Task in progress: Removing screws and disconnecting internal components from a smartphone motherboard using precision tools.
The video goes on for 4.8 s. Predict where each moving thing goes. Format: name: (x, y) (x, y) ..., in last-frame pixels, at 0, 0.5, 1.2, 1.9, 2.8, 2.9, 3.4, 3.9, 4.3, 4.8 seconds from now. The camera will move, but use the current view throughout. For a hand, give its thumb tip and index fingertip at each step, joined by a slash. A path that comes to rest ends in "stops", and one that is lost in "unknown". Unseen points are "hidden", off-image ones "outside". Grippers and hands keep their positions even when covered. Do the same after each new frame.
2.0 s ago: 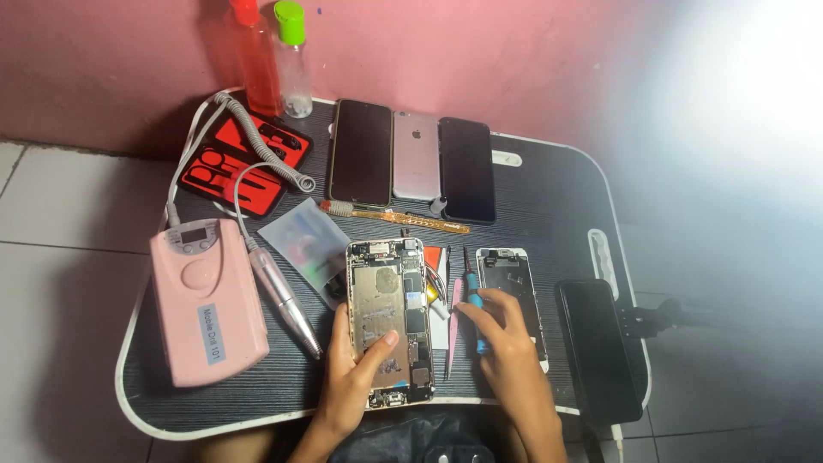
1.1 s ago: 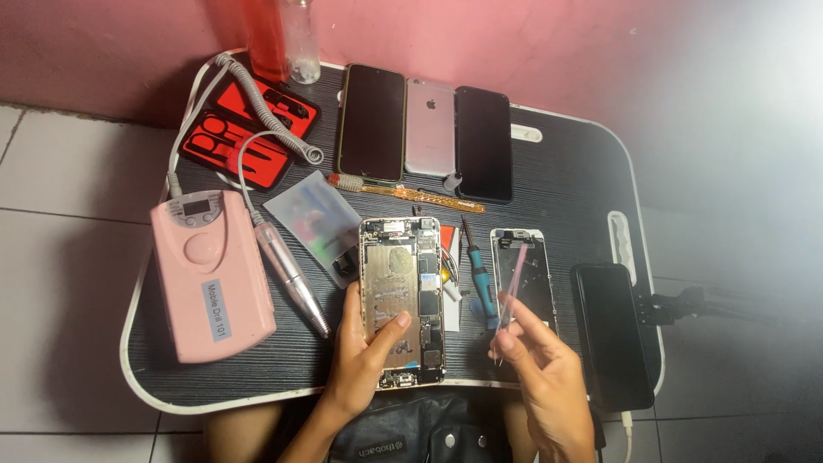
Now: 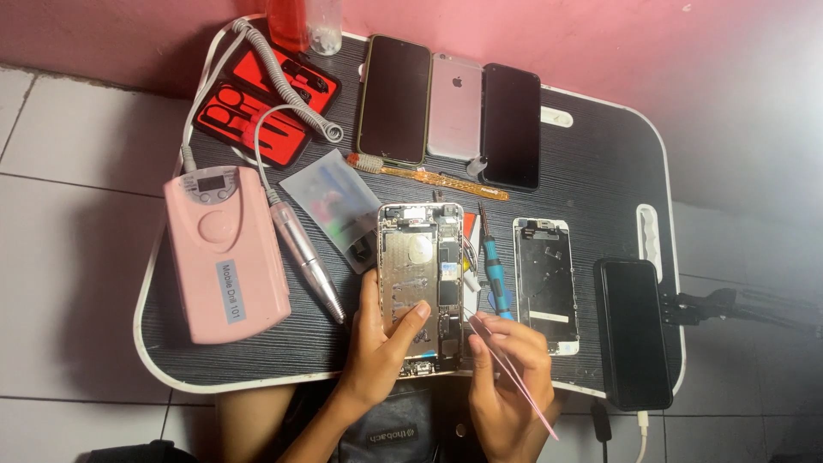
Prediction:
opened smartphone chassis with motherboard: (420, 288) (430, 302) (438, 319) (390, 278) (390, 261) stops
pink tweezers: (512, 374) (539, 351) (536, 344) (556, 349) (543, 334) (541, 332) (515, 333) (545, 317) (483, 323) (513, 326)
left hand: (423, 311)/(412, 268) (417, 309)/(393, 260) (412, 307)/(407, 273) (370, 266)/(362, 226) (478, 359)/(478, 342) (473, 352)/(472, 342) (439, 328)/(450, 323) (394, 317)/(398, 320) (388, 290)/(365, 257) (416, 311)/(422, 297)
right hand: (471, 341)/(497, 335) (507, 344)/(523, 326) (508, 339)/(518, 325) (530, 344)/(541, 328) (516, 345)/(541, 322) (510, 343)/(535, 318) (490, 351)/(511, 292) (525, 324)/(532, 297) (460, 333)/(463, 321) (490, 331)/(492, 314)

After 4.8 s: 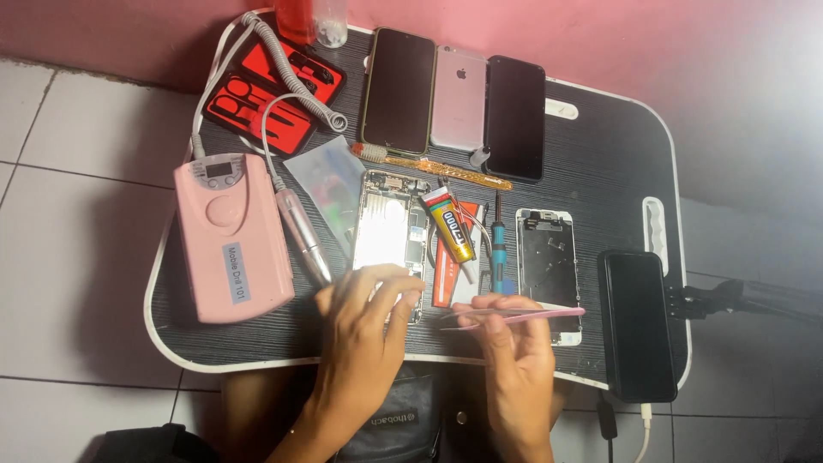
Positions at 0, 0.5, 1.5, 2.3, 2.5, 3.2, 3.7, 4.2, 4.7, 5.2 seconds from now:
opened smartphone chassis with motherboard: (391, 246) (391, 246) (391, 246) (418, 256) (419, 257) (423, 255) (429, 257) stops
pink tweezers: (514, 316) (523, 336) (460, 313) (531, 355) (519, 341) (512, 327) (521, 315) (525, 314) (516, 326) (513, 333)
left hand: (416, 299)/(421, 285) (439, 321)/(437, 327) (378, 258)/(366, 247) (387, 270)/(402, 258) (387, 273)/(403, 265) (389, 276)/(404, 269) (395, 281)/(404, 270) (396, 280)/(406, 266) (396, 283)/(403, 270) (395, 291)/(404, 281)
right hand: (490, 321)/(493, 304) (495, 341)/(509, 322) (442, 321)/(437, 304) (491, 334)/(535, 340) (482, 326)/(524, 326) (476, 315)/(517, 314) (483, 303)/(518, 300) (488, 305)/(525, 300) (479, 313)/(515, 309) (475, 316)/(512, 314)

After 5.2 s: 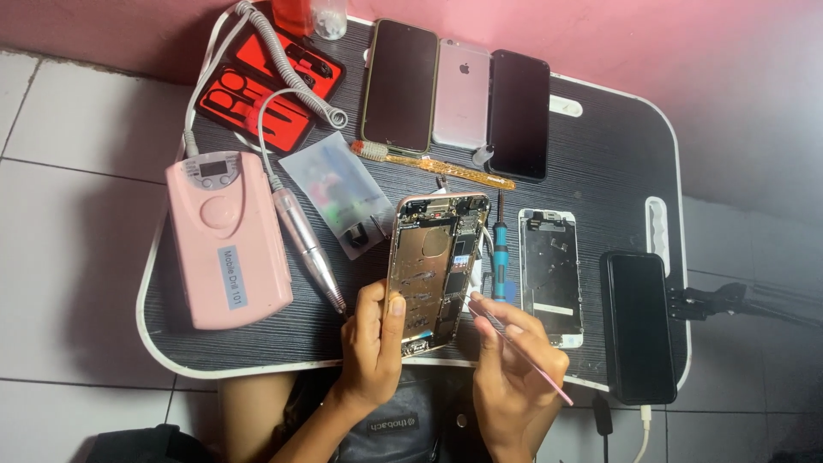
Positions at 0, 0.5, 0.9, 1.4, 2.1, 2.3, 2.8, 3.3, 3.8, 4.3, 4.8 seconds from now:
opened smartphone chassis with motherboard: (435, 273) (431, 272) (430, 271) (401, 262) (411, 267) (419, 269) (421, 269) (426, 271) stops
pink tweezers: (519, 351) (503, 366) (493, 371) (550, 341) (465, 330) stops
blue precision screwdriver: (500, 250) (500, 250) (500, 250) (500, 250) (500, 250) (500, 250) (569, 336) (540, 345) (544, 345) (543, 343) (533, 359)
left hand: (396, 302)/(406, 292) (396, 301)/(406, 289) (397, 297)/(404, 283) (373, 292)/(385, 274) (381, 291)/(393, 279) (389, 291)/(398, 281) (390, 291)/(400, 277) (392, 291)/(403, 281) (391, 291)/(404, 280) (392, 291)/(405, 282) (394, 290)/(408, 285)
right hand: (478, 330)/(518, 331) (473, 328)/(496, 340) (470, 335)/(498, 359) (522, 322)/(547, 323) (494, 299)/(514, 281) (497, 305)/(509, 285) (615, 361)/(626, 349) (587, 374)/(606, 354) (590, 374)/(609, 357) (586, 369)/(607, 353) (498, 395)/(603, 403)

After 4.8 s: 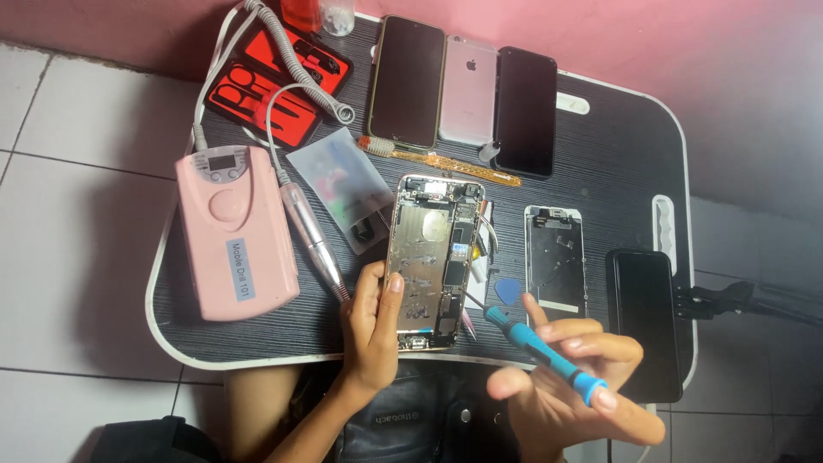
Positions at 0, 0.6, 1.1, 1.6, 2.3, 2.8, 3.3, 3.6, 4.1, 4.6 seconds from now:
blue precision screwdriver: (531, 343) (536, 337) (530, 334) (528, 322) (526, 329) (526, 330) (520, 336) (523, 337) (525, 330) (522, 326)
right hand: (497, 382)/(600, 389) (529, 349)/(617, 385) (550, 359)/(602, 384) (492, 347)/(591, 349) (534, 328)/(578, 367) (499, 364)/(594, 378) (455, 371)/(574, 374) (497, 343)/(569, 374) (465, 366)/(586, 363) (481, 330)/(595, 353)

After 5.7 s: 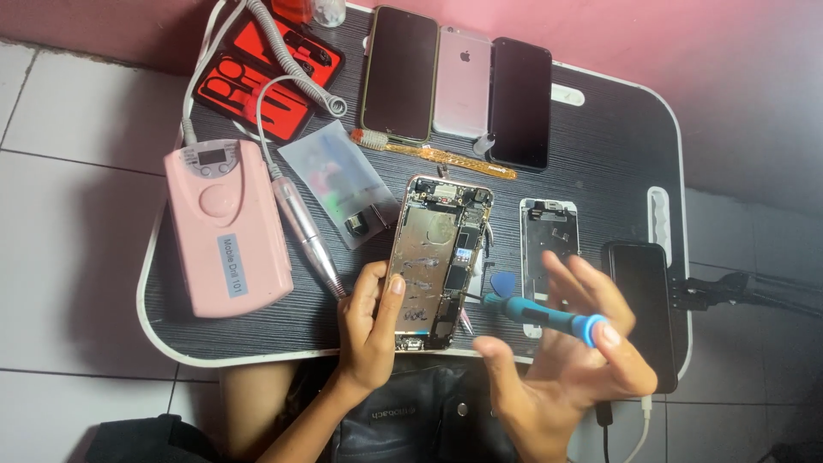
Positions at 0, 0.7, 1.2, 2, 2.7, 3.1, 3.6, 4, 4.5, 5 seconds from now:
opened smartphone chassis with motherboard: (436, 262) (435, 262) (427, 256) (409, 253) (413, 256) (417, 256) (419, 256) (413, 257) stops
pink tweezers: (464, 316) (464, 316) (464, 316) (464, 316) (568, 326) (522, 334) (510, 344) (499, 350) (512, 340) (528, 321)
blue precision screwdriver: (532, 313) (533, 317) (609, 320) (508, 234) stops
left hand: (398, 282)/(409, 277) (398, 281)/(409, 276) (390, 277)/(403, 272) (377, 276)/(392, 267) (382, 279)/(396, 270) (383, 280)/(397, 273) (384, 280)/(398, 275) (379, 288)/(394, 280) stops
right hand: (474, 337)/(602, 333) (532, 334)/(604, 347) (595, 313)/(662, 368) (487, 302)/(489, 278) (508, 317)/(529, 294) (478, 321)/(515, 316) (469, 323)/(502, 323) (461, 321)/(488, 327) (468, 316)/(498, 317) (484, 308)/(516, 303)

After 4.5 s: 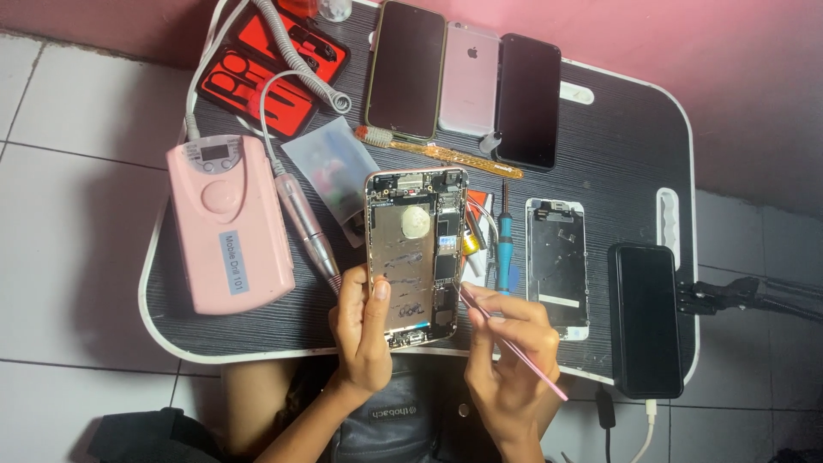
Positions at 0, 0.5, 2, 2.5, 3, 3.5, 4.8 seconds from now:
pink tweezers: (512, 343) (529, 324) (516, 333) (525, 316) (532, 330) (510, 343) (465, 347)
right hand: (468, 317)/(498, 319) (485, 309)/(518, 305) (468, 308)/(498, 311) (483, 304)/(516, 303) (488, 315)/(524, 312) (472, 319)/(501, 325) (445, 302)/(454, 318)

